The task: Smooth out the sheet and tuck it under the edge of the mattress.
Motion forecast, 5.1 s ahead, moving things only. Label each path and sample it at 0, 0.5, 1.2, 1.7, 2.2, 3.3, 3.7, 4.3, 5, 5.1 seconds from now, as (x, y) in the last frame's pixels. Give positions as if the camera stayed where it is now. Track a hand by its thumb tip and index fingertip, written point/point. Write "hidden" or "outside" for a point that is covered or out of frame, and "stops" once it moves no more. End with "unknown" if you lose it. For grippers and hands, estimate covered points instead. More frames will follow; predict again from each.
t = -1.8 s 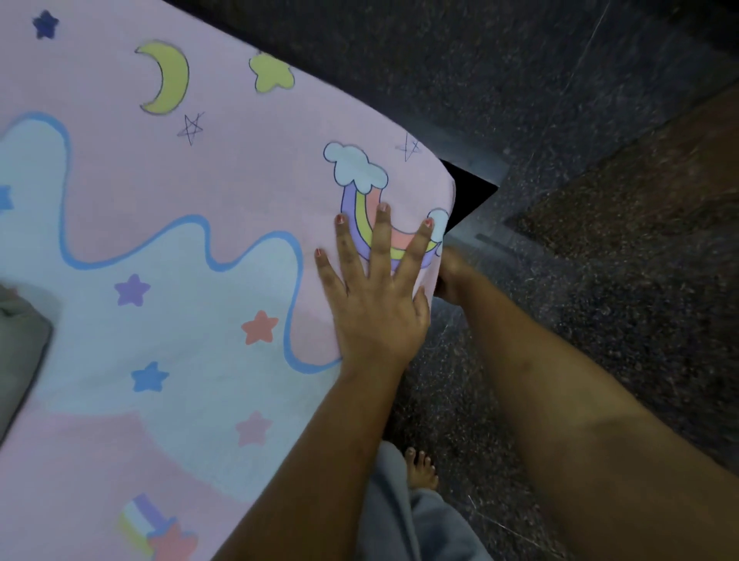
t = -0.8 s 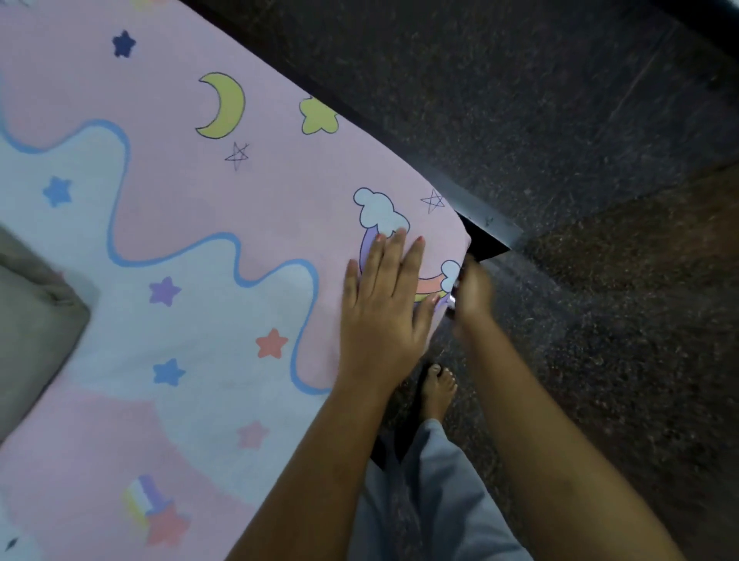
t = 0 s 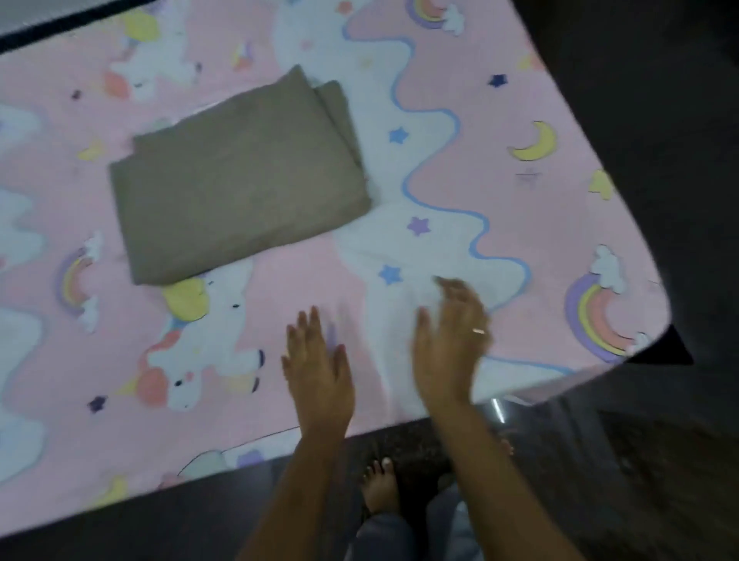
pink unicorn-print bed sheet: (300, 260) (263, 266) (362, 225) (373, 232) (367, 228) (400, 136) (373, 95) (346, 77) (314, 54) (320, 40)
left hand: (335, 342)/(311, 308) (318, 365)/(298, 339) (474, 275)/(421, 282) (519, 281)/(479, 290) (489, 252)/(451, 262) (499, 95)/(458, 115) (452, 37)/(414, 60) (407, 16)/(378, 42) outside/(337, 27) outside/(338, 28)
right hand: (424, 309)/(438, 281) (487, 273)/(500, 245) (538, 153)/(526, 130) (483, 232)/(450, 225) (435, 249)/(406, 251) (449, 49)/(416, 54) outside outside outside outside/(291, 7)

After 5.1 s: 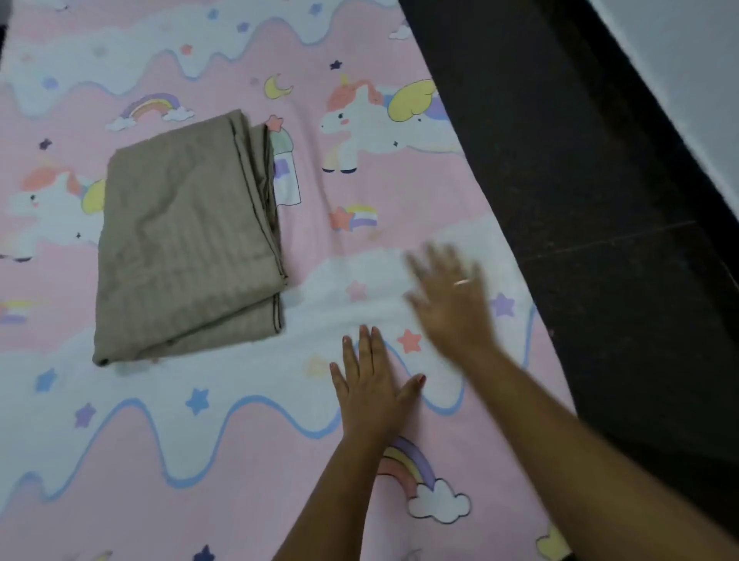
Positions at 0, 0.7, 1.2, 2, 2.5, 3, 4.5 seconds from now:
pink unicorn-print bed sheet: (300, 301) (312, 294) (341, 265) (324, 260) (324, 306) (297, 317) (294, 111)
left hand: (428, 374)/(368, 325) (441, 355)/(385, 332) (488, 264)/(410, 264) (494, 249)/(440, 242) (436, 333)/(412, 308) (401, 400)/(360, 392) (376, 144)/(341, 148)
right hand: (413, 293)/(414, 261) (500, 261)/(475, 285) (473, 254)/(464, 262) (514, 244)/(512, 248) (427, 212)/(417, 197) (420, 225)/(409, 202) (357, 67)/(345, 50)

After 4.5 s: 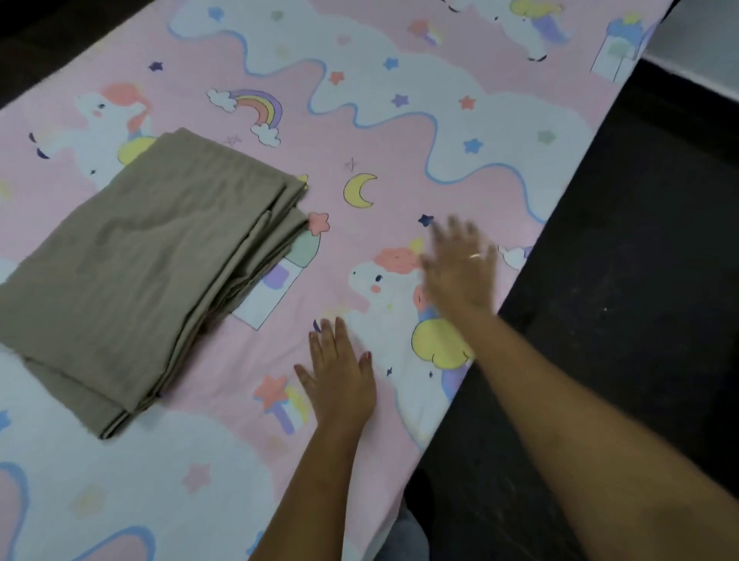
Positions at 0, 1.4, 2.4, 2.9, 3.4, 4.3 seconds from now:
pink unicorn-print bed sheet: (323, 249) (420, 113) (437, 62) (444, 42) (460, 13) outside
left hand: (362, 350)/(334, 317) (469, 202)/(440, 186) (498, 136)/(474, 116) (502, 103)/(478, 81) (522, 82)/(498, 63) (598, 26)/(565, 13)
right hand: (427, 257)/(437, 226) (461, 185)/(441, 184) (574, 59)/(577, 42) (605, 36)/(608, 22) (546, 54)/(532, 54) outside

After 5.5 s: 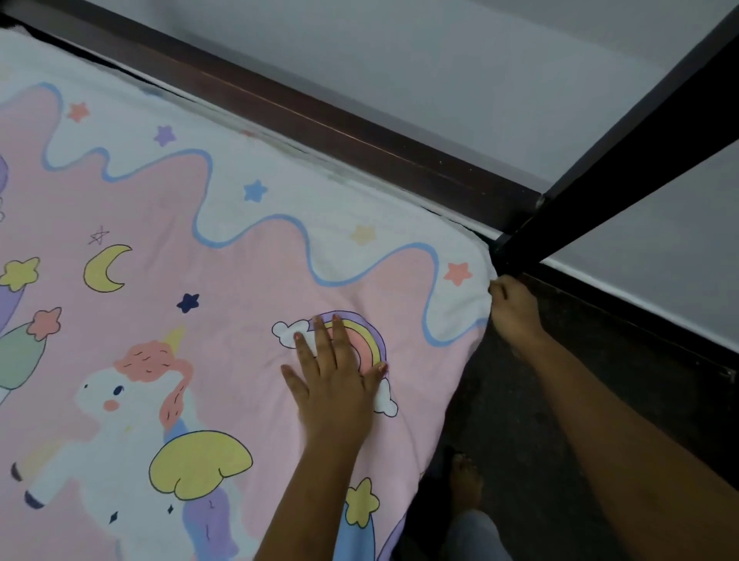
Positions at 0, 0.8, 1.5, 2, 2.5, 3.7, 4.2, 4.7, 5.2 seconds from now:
pink unicorn-print bed sheet: (214, 318) (195, 317) (192, 315) (194, 318) (201, 321) (245, 310) (257, 312) (247, 312) (207, 328)
left hand: (381, 363)/(339, 338) (441, 326)/(425, 276) (351, 304)/(317, 271) (388, 305)/(360, 264) (389, 320)/(357, 287) (445, 309)/(395, 265) (446, 310)/(396, 264) (446, 313)/(402, 261) (276, 385)/(238, 358)
right hand: (494, 285)/(485, 295) (488, 256)/(471, 265) (399, 200)/(405, 206) unknown

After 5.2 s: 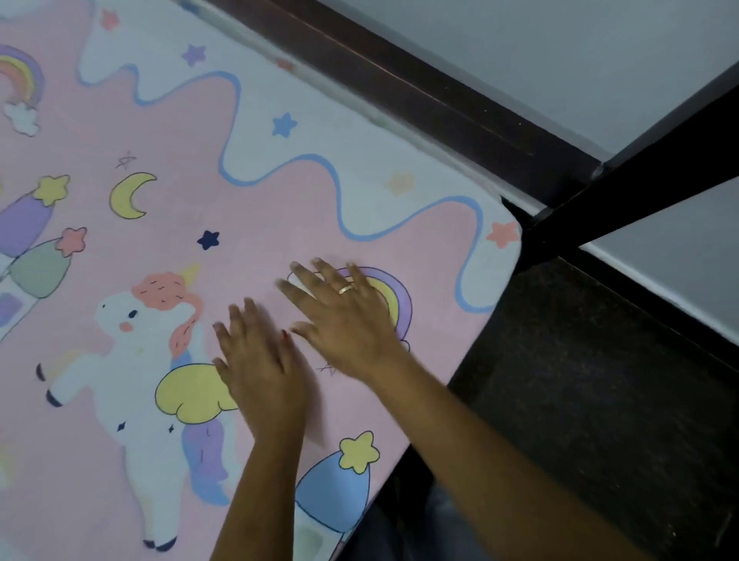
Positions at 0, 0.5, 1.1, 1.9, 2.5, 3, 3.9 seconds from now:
pink unicorn-print bed sheet: (214, 266) (139, 345) (53, 415) outside outside outside outside
left hand: (277, 333)/(244, 301) (233, 367)/(216, 330) (172, 479)/(149, 439) outside outside outside outside
right hand: (292, 317)/(285, 278) (273, 314)/(277, 272) (341, 201)/(368, 157) outside outside outside (418, 447)/(385, 402)

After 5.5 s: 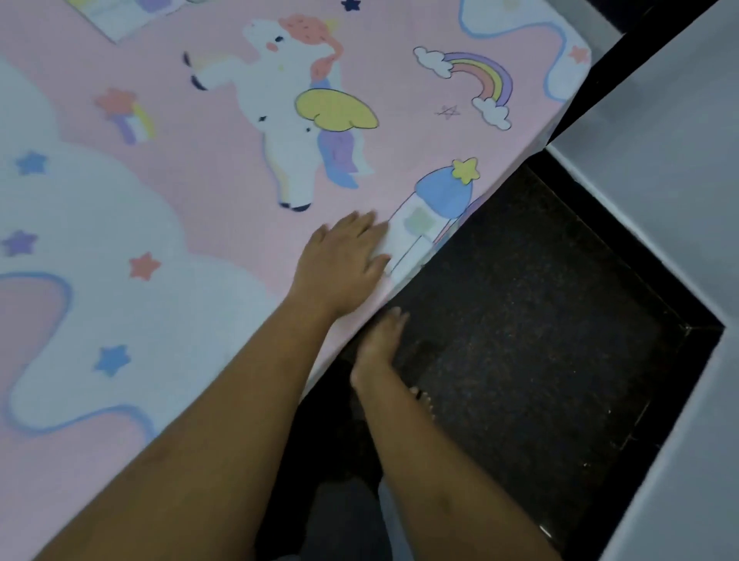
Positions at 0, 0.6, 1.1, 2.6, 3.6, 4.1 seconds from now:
pink unicorn-print bed sheet: (219, 197) outside outside hidden outside outside
left hand: (388, 248)/(388, 210) outside/(94, 505) outside unknown
right hand: (389, 304)/(394, 308) (178, 487)/(216, 463) outside unknown

